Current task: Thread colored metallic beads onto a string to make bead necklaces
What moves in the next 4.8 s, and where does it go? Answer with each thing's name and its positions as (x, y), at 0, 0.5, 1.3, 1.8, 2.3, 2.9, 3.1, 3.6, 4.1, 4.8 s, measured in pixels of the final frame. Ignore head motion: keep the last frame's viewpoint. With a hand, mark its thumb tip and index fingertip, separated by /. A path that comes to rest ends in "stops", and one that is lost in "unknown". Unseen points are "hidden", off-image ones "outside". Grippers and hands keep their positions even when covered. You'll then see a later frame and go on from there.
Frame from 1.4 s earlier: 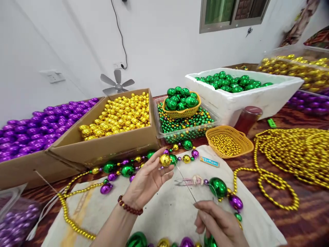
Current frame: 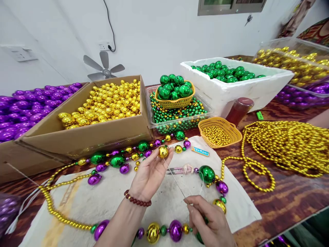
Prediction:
long metal beading needle: (178, 186) (178, 177) (185, 165) (180, 168) (173, 175) (173, 178) (173, 179) (170, 179) (166, 184) (178, 164)
medium gold bead: (163, 152) (164, 150) (188, 172) (186, 178) (180, 184) (181, 187) (180, 187) (178, 185) (178, 202) (173, 194)
small green bead: (145, 161) (145, 161) (145, 161) (149, 158) (153, 156) (152, 158) (153, 158) (159, 169) hidden hidden
left hand: (159, 151)/(161, 147) (161, 149)/(163, 145) (172, 172)/(174, 162) (146, 160)/(145, 160) (151, 156)/(152, 155) (149, 158)/(153, 155) (151, 157)/(154, 157) (156, 165)/(162, 165) (159, 179)/(166, 183) (128, 172)/(125, 170)
right hand: (191, 206)/(184, 206) (192, 203)/(186, 203) (195, 185)/(191, 185) (194, 189)/(189, 192) (189, 194)/(185, 198) (191, 196)/(187, 200) (191, 197)/(187, 200) (188, 191)/(185, 196) (175, 192)/(170, 193) (183, 186)/(177, 183)

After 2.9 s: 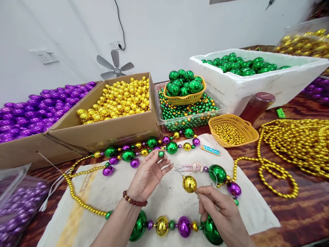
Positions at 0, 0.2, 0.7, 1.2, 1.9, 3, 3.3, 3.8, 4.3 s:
long metal beading needle: (182, 175) (182, 175) (179, 175) (175, 180) (188, 160) (168, 183) (168, 181) (170, 183) (177, 165)
medium gold bead: (190, 184) (189, 184) (186, 181) (187, 199) (183, 191) stops
small green bead: (161, 154) (162, 154) (168, 165) hidden hidden (175, 186) stops
medium purple bead: (135, 163) (135, 163) (135, 163) (135, 163) (137, 165) (146, 158) (147, 157) (148, 159) (183, 174)
left hand: (159, 153)/(162, 151) (160, 153)/(164, 153) (165, 161)/(171, 161) (169, 174)/(176, 179) (138, 166)/(135, 164) (142, 157)/(144, 155) (144, 157)/(147, 155) (146, 160)/(147, 153) (147, 167)/(152, 161)
right hand: (201, 194)/(196, 198) (201, 194)/(196, 198) (197, 188)/(194, 194) (184, 188)/(179, 189) (193, 183)/(186, 179) (184, 203)/(180, 207) (184, 203)/(179, 204) (183, 201)/(179, 203) (191, 187)/(187, 189)

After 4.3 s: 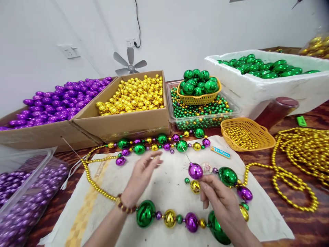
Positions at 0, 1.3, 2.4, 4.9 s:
long metal beading needle: (189, 161) (178, 176) (180, 166) (186, 152)
medium purple bead: (195, 171) (185, 184) (181, 187) hidden
small gold bead: hidden (161, 155) (177, 195) hidden
left hand: (160, 160)/(164, 155) (159, 155)/(161, 152) (180, 155)/(185, 154) (193, 94)/(185, 86)
right hand: (203, 184)/(198, 185) (196, 195)/(193, 200) (183, 176)/(178, 184) (194, 175)/(182, 176)

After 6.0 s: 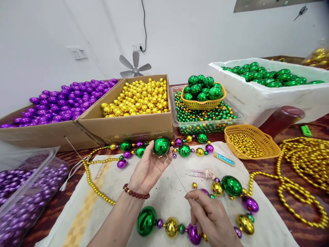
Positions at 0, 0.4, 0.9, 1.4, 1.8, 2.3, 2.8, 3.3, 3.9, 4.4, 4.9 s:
long metal beading needle: (178, 177) (178, 176) (174, 157) (185, 167) (179, 170) (176, 170) (181, 167) (179, 167) (174, 172) (174, 174) (174, 175)
large green bead: (161, 146) (163, 147) (178, 165) (190, 179) (188, 181) (185, 182) (189, 180) (188, 179) (184, 184) (182, 182) (183, 192)
small purple bead: (174, 156) (174, 156) (174, 156) (174, 156) (174, 156) (174, 156) (171, 155) (167, 154) (158, 156) (170, 170) (180, 189)
left hand: (156, 142)/(162, 141) (157, 143)/(161, 138) (174, 164)/(176, 149) (187, 183)/(188, 165) (158, 161)/(161, 159) (159, 161)/(159, 160) (170, 159)/(174, 157) (166, 153)/(168, 153) (156, 154)/(161, 153) (167, 163)/(174, 163) (175, 169)/(183, 171)
right hand: (190, 199)/(186, 204) (190, 197)/(186, 203) (187, 184)/(184, 192) (197, 188)/(196, 195) (198, 190)/(196, 198) (195, 191)/(194, 201) (199, 189)/(198, 198) (197, 187)/(196, 196) (194, 193)/(194, 203) (191, 190)/(191, 199) (190, 187)/(186, 186)

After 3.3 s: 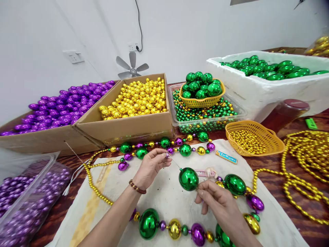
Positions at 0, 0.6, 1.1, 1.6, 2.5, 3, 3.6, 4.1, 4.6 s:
long metal beading needle: (180, 167) (175, 173) (175, 174) (175, 176) hidden hidden (177, 174) (171, 177) (172, 178)
large green bead: (189, 179) (186, 184) (184, 183) (186, 192) (188, 203) stops
small purple bead: (167, 155) (158, 157) (171, 171) (182, 190) hidden hidden (178, 206) stops
medium gold bead: hidden hidden hidden hidden hidden hidden (154, 145) (154, 152) (155, 156)
left hand: (166, 154)/(168, 153) (156, 155)/(160, 154) (166, 164)/(174, 164) (175, 171)/(183, 172) (149, 102)/(147, 103) (153, 99)/(151, 99) (149, 144)/(154, 137) (149, 149)/(155, 145) (150, 155)/(155, 145)
right hand: (198, 187)/(198, 196) (196, 194)/(196, 204) (192, 191)/(193, 200) (191, 188)/(187, 187) unknown

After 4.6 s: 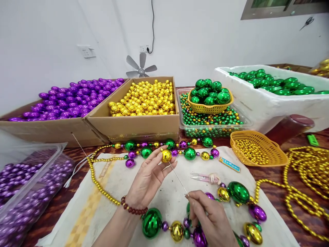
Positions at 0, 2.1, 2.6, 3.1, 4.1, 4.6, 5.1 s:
long metal beading needle: (179, 179) (189, 166) (191, 165) (194, 165) (179, 175) (175, 176) (176, 177)
medium gold bead: (166, 156) (196, 183) (197, 181) (199, 178) (187, 187) (183, 189) (183, 187)
small green bead: hidden hidden hidden hidden (161, 154) (160, 154) (166, 162)
left hand: (162, 154)/(166, 145) (195, 129)/(200, 127) (199, 121)/(198, 118) (201, 115)/(203, 113) (160, 151)/(165, 150) (160, 152)/(161, 155) (165, 159)/(167, 157)
right hand: (191, 199)/(186, 204) (202, 193)/(197, 200) unknown

